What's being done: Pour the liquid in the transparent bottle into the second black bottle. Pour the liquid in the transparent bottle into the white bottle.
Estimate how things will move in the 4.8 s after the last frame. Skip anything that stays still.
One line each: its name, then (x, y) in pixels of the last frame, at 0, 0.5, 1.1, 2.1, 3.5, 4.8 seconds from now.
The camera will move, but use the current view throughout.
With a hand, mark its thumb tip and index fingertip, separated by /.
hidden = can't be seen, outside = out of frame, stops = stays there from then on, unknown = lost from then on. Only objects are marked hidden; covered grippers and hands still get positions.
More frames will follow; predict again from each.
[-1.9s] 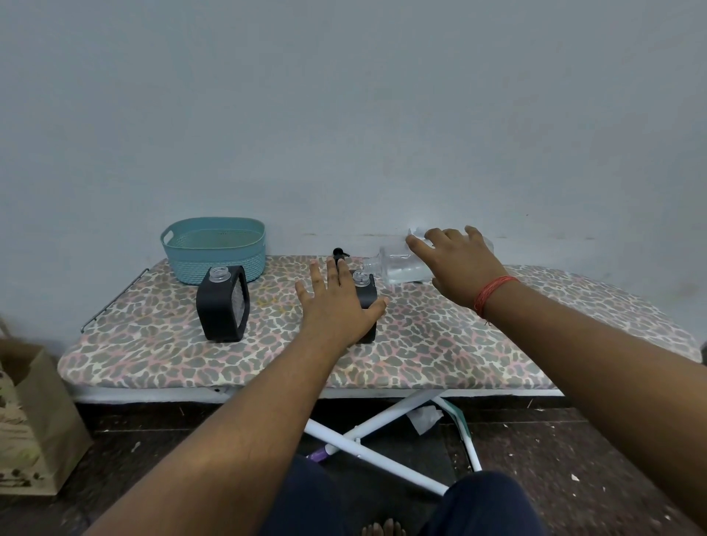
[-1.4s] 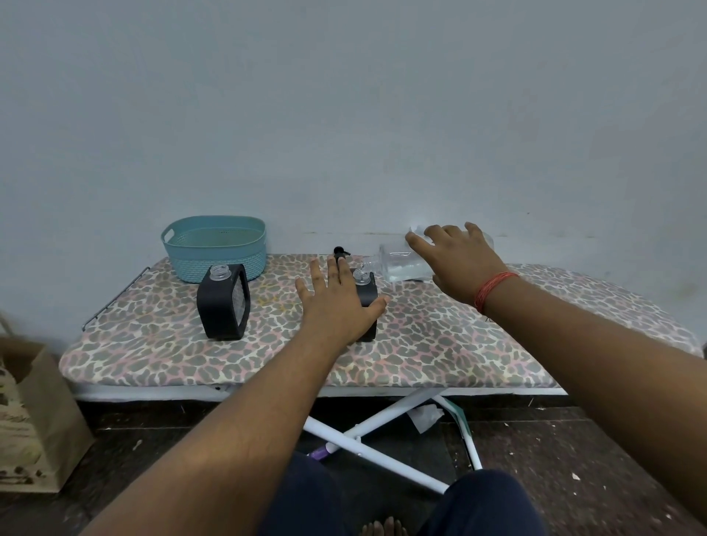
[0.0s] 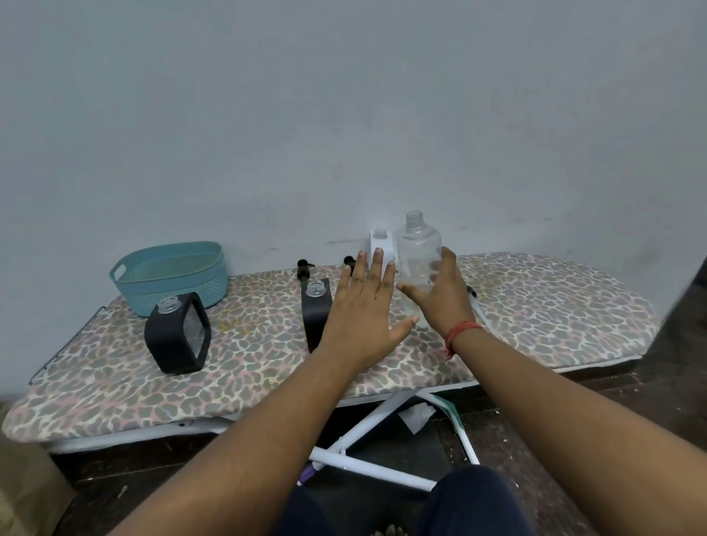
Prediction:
transparent plastic bottle: (419, 259) (432, 278) stops
black square dispenser bottle: (316, 314) (316, 314) (316, 314) (317, 314) (232, 326) (233, 326)
left hand: (413, 314)/(388, 259) (415, 330)/(392, 277) (407, 321)/(382, 260) (312, 306)/(312, 287) (232, 304)/(196, 279) (369, 239)/(374, 247)
right hand: (397, 283)/(431, 249) (407, 300)/(446, 263) (428, 285)/(471, 245) (320, 305)/(321, 288) (253, 307)/(274, 283) (370, 270)/(382, 250)

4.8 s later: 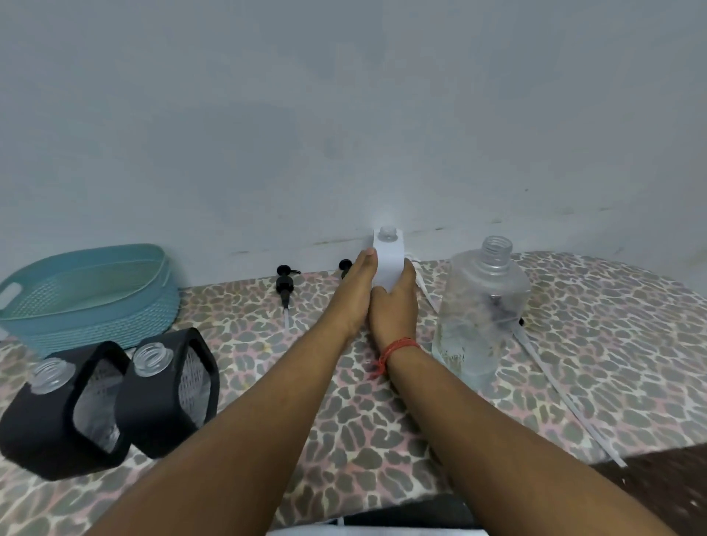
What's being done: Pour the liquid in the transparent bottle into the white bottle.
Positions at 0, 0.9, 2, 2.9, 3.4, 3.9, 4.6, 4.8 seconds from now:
transparent plastic bottle: (481, 315) (481, 315) (481, 315) (481, 308) (449, 294) (431, 312) (432, 301) (432, 298)
white square dispenser bottle: (388, 260) (340, 361) (355, 415) stops
left hand: (378, 247)/(382, 251) (339, 343)/(347, 316) (472, 409)/(397, 303) (507, 357)/(439, 288) (373, 334)/(301, 265) (394, 363)/(311, 294) (392, 358)/(320, 289) (390, 358)/(318, 290)
right hand: (377, 287)/(394, 258) (346, 389)/(352, 329) (487, 366)/(521, 333) (457, 328)/(494, 302) (455, 332)/(472, 279) (444, 351)/(447, 285) (456, 337)/(445, 272) (459, 335)/(443, 269)

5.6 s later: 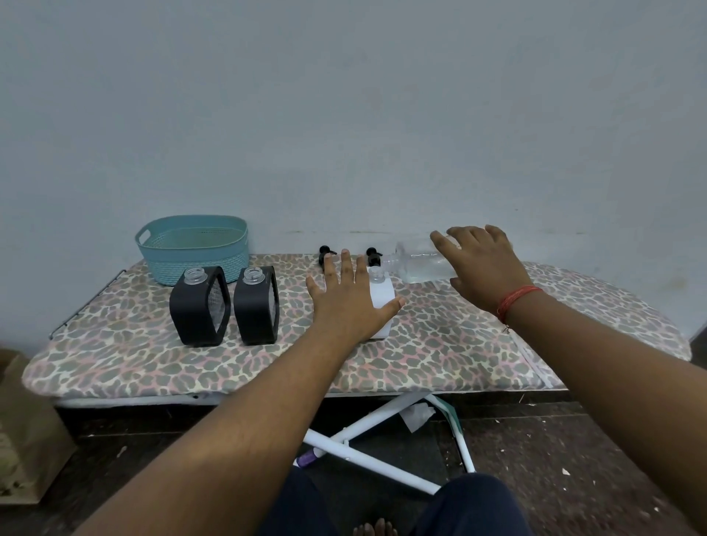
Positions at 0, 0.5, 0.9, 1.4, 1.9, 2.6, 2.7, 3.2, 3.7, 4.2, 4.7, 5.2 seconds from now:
transparent plastic bottle: (437, 259) (437, 258) (436, 257) (436, 255) (436, 254) (436, 249) (437, 249) (435, 270) (464, 262) (489, 278) stops
left hand: (402, 298)/(358, 253) (401, 297)/(359, 253) (401, 297)/(358, 253) (402, 298)/(359, 253) (401, 297)/(359, 254) (401, 297)/(360, 253) (401, 297)/(359, 253) (406, 290)/(358, 246) (445, 291)/(424, 236) (481, 316)/(462, 265) (492, 316)/(470, 261) (414, 273)/(381, 205)
right hand: (459, 282)/(441, 238) (462, 279)/(442, 236) (463, 278)/(441, 235) (467, 277)/(441, 236) (470, 270)/(442, 235) (472, 264)/(440, 233) (471, 264)/(440, 233) (448, 297)/(443, 249) (451, 285)/(474, 261) (466, 300)/(496, 279) (494, 303)/(539, 279) (448, 253)/(482, 223)

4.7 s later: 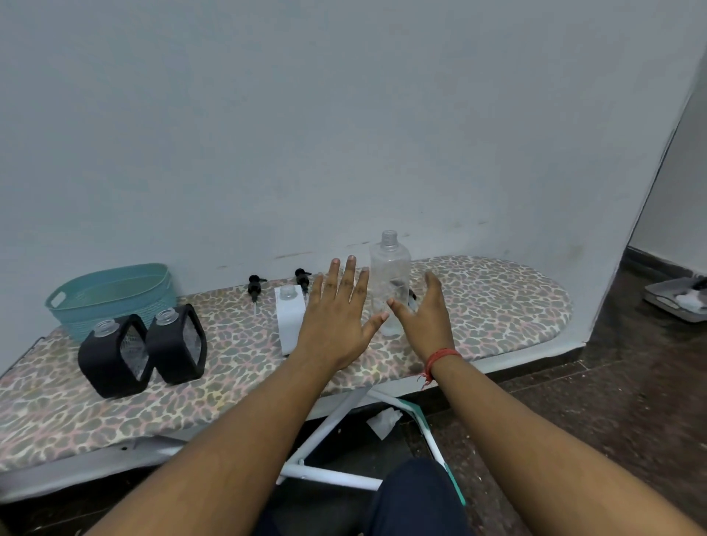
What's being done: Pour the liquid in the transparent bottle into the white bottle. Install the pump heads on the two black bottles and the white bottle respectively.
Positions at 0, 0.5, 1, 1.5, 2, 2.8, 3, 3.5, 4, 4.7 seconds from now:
black pump head: (254, 287) (254, 287) (254, 287) (231, 269) (205, 246) (93, 252) (88, 278) (103, 315) stops
left hand: (383, 310)/(362, 266) (285, 286)/(256, 232) (131, 277)/(101, 244) (65, 285)/(46, 259) (76, 314)/(56, 289) (124, 332)/(75, 313) (130, 333)/(75, 313) (119, 350)/(76, 330) (112, 347)/(91, 334) (114, 351)/(80, 330)
right hand: (391, 298)/(428, 271) (321, 263)/(351, 233) (216, 275)/(234, 257) (236, 291)/(240, 288) (207, 255)/(203, 252) (83, 259)/(91, 235) (84, 289)/(78, 260) (97, 328)/(93, 307) (88, 330)/(94, 316) (92, 331)/(112, 294)

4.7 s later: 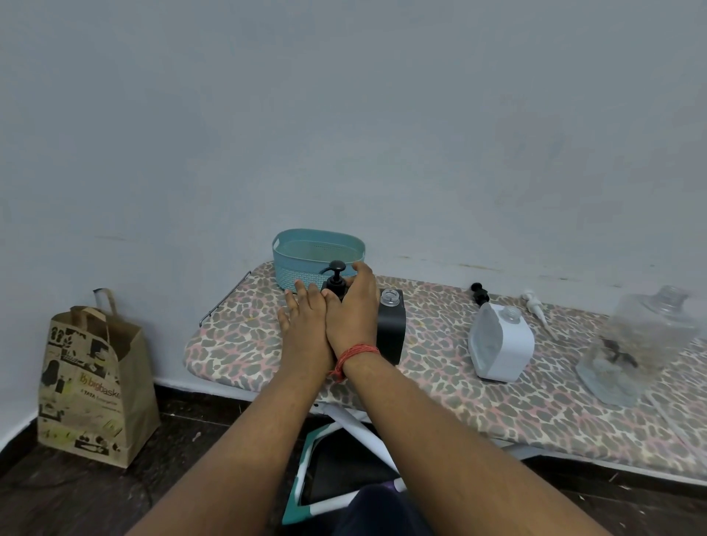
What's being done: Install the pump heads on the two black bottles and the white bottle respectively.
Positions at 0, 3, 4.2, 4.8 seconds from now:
left hand: (330, 311)/(307, 283) (354, 310)/(312, 287) (361, 308)/(308, 280) (436, 280)/(395, 221)
right hand: (331, 290)/(353, 261) (308, 263)/(325, 256) (331, 291)/(342, 273) (476, 262)/(490, 240)

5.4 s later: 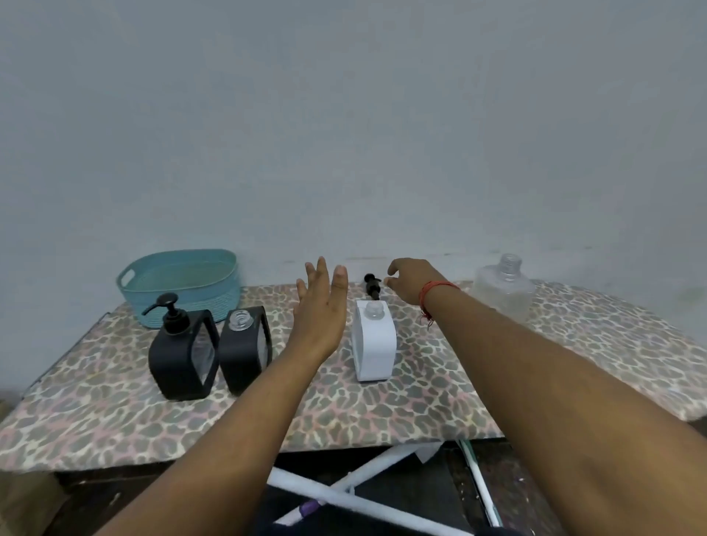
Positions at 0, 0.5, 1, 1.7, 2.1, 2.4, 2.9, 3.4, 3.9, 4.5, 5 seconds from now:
black pump head: (372, 287) (368, 280) (341, 217) (238, 255) (231, 263) (238, 303) (241, 308) stops
left hand: (344, 270)/(322, 256) (341, 277)/(334, 268) (330, 263)/(315, 239) (259, 346)/(207, 311) (264, 345)/(215, 309) (259, 346)/(210, 310) (260, 351)/(217, 315) (258, 349)/(219, 316) (259, 348)/(220, 316) (261, 349)/(223, 317) (263, 352)/(226, 319)
right hand: (389, 277)/(392, 273) (374, 284)/(371, 279) (339, 223)/(348, 206) (235, 268)/(234, 248) (225, 279)/(225, 258) (234, 320)/(239, 302) (240, 323)/(240, 308) (241, 325)/(252, 292) (232, 322)/(250, 283) (234, 323)/(260, 281) (230, 325)/(231, 305)

